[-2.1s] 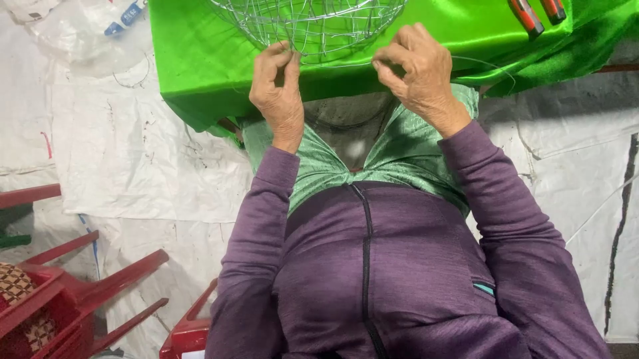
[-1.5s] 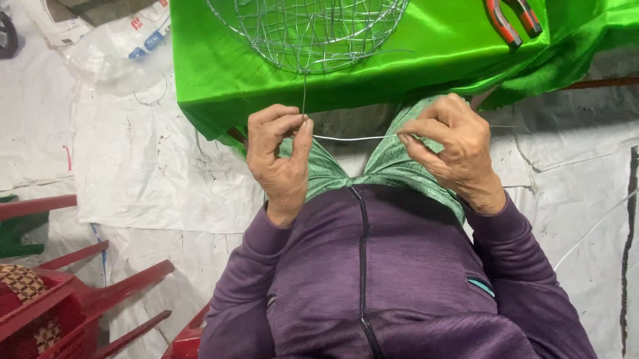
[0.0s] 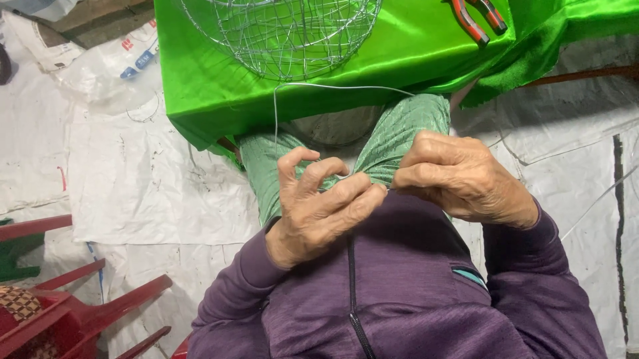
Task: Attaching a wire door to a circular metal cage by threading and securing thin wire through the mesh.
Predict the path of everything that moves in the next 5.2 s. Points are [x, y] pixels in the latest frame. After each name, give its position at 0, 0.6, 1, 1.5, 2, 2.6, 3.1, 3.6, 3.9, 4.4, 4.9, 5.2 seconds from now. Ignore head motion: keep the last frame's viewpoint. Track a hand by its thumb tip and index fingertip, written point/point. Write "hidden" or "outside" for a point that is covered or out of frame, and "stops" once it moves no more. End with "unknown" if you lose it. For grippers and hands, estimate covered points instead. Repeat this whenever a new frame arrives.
thin bent silver wire: [277, 125] [294, 128] [293, 133] [371, 144] [362, 117] [350, 110] [337, 105] [351, 110] [359, 128] [343, 137] [342, 114] [349, 126]
left hand: [377, 189]/[384, 187] [364, 187]/[379, 178] [356, 161]/[363, 153] [364, 146]/[364, 142] [341, 129]/[344, 122] [312, 118]/[321, 106] [308, 115]/[314, 122] [312, 131]/[313, 121] [308, 136]/[308, 109] [338, 111]/[317, 63] [339, 177]/[362, 120] [334, 209]/[379, 171]
right hand: [400, 178]/[392, 187] [386, 172]/[381, 177] [381, 153]/[379, 152] [379, 140]/[379, 140] [395, 116]/[389, 114] [384, 133]/[363, 59] [370, 111]/[355, 83] [410, 109]/[403, 108] [428, 136]/[415, 122] [405, 156]/[388, 140] [433, 114]/[415, 102] [442, 103]/[421, 102]

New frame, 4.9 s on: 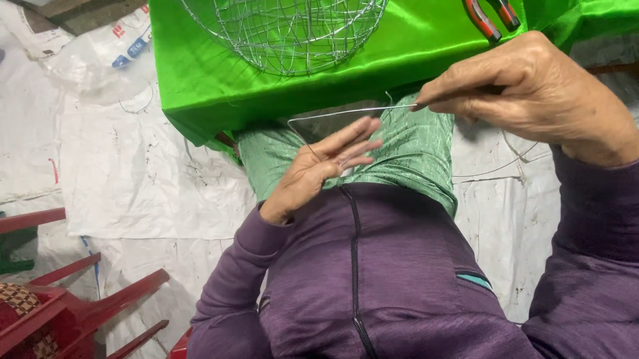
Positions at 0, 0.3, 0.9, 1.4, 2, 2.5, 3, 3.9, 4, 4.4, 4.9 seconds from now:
thin bent silver wire: [344, 112] [351, 123] [330, 119] [327, 117] [334, 140] [335, 138] [331, 125] [361, 95] [366, 89] [339, 127] [351, 135]
left hand: [339, 177]/[365, 117] [335, 210]/[382, 171] [342, 191]/[368, 158] [297, 138]/[315, 137] [315, 176]/[310, 146] [313, 166]/[314, 142] [304, 151]/[316, 151] [281, 124]/[289, 134] [278, 125]/[287, 134] [243, 161]/[251, 172] [254, 167]/[266, 176]
right hand: [442, 113]/[423, 100] [451, 101]/[428, 98] [370, 115]/[365, 111] [358, 132]/[366, 121] [360, 135]/[357, 142] [361, 140]/[349, 136] [361, 123]/[353, 122] [496, 53]/[499, 44] [539, 38]/[530, 32] [389, 116]/[386, 102] [315, 161]/[307, 152]

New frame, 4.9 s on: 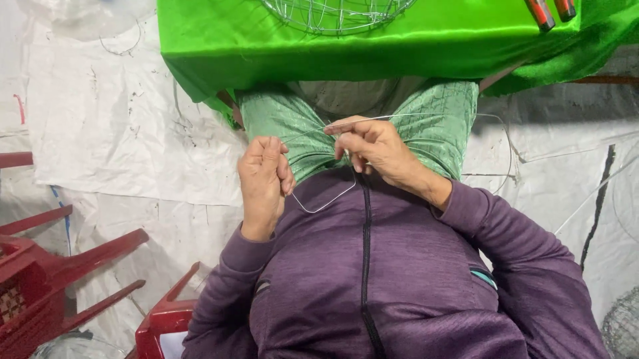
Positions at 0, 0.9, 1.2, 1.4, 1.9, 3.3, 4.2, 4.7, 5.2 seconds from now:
thin bent silver wire: [384, 117] [340, 127] [340, 129] [342, 128] [343, 124] [352, 103] [352, 119] [351, 120] [360, 113]
left hand: [272, 137]/[283, 149] [276, 134]/[281, 173] [292, 138]/[282, 171] [293, 134]/[282, 168] [304, 129]/[292, 158] [281, 116]/[307, 122] [343, 122]/[345, 115] [340, 125]/[350, 116] [332, 121]/[340, 113]
right hand: [341, 139]/[332, 129] [357, 118]/[344, 137] [356, 121]/[344, 140] [358, 119]/[344, 138] [362, 116]/[349, 136] [386, 96]/[366, 114] [369, 111]/[352, 132] [363, 114]/[349, 135] [363, 133]/[357, 123]

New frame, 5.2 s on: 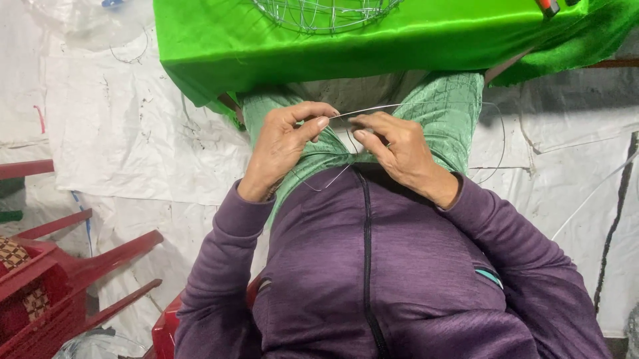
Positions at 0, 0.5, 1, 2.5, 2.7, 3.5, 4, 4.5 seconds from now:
thin bent silver wire: [354, 112] [351, 114] [366, 106] [398, 75] [409, 49] [401, 69] [390, 87] [393, 70]
left hand: [326, 121]/[335, 112] [330, 123]/[339, 116] [339, 120]/[349, 108] [411, 174]/[453, 177] [390, 149]/[377, 123] [358, 129]/[363, 112] [378, 105]/[368, 127] [364, 101]/[360, 126]
right hand: [358, 132]/[352, 122] [368, 110]/[363, 108] [389, 113]/[379, 92] [430, 117]/[430, 138] [456, 106]/[450, 121] [442, 68]/[421, 57] [408, 77]/[398, 79] [432, 54]/[403, 62]

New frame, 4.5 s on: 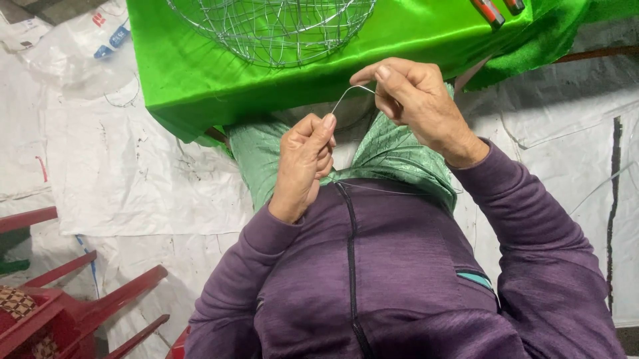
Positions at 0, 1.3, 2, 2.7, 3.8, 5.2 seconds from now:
thin bent silver wire: [347, 90] [331, 62] [333, 47] [325, 85] [327, 81] [331, 102]
left hand: [326, 121]/[326, 144] [270, 75]/[279, 69] [311, 120]/[302, 89] [301, 125]/[303, 126] [297, 120]/[297, 115] [316, 124]/[317, 118]
right hand: [379, 71]/[355, 80] [358, 150]/[342, 120] [360, 156]/[347, 128] [361, 71]/[342, 51] [382, 61]/[366, 34] [377, 60]/[364, 73]

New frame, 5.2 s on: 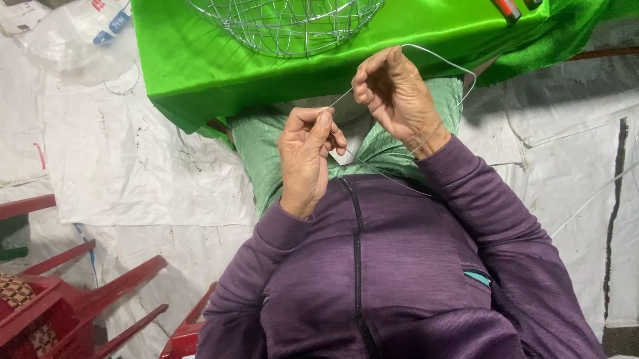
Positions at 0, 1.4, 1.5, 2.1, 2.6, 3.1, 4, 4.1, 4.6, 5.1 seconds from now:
thin bent silver wire: [342, 97] [340, 71] [340, 70] [346, 76] [321, 82] [322, 60] [323, 46] [320, 46] [320, 44] [335, 19]
left hand: [326, 119]/[328, 113] [306, 72]/[320, 90] [305, 71]/[319, 91] [311, 78]/[315, 93] [304, 90]/[309, 99] [275, 75]/[285, 83] [280, 97]/[280, 65] [274, 92]/[276, 62] [272, 89]/[275, 61] [299, 113]/[304, 93]
right hand: [392, 55]/[378, 68] [366, 143]/[360, 162] [367, 143]/[364, 164] [375, 125]/[359, 125] [362, 102]/[339, 78] [353, 82]/[339, 35] [352, 122]/[353, 142] [348, 127]/[349, 146] [354, 149]/[352, 145] [360, 133]/[365, 129]

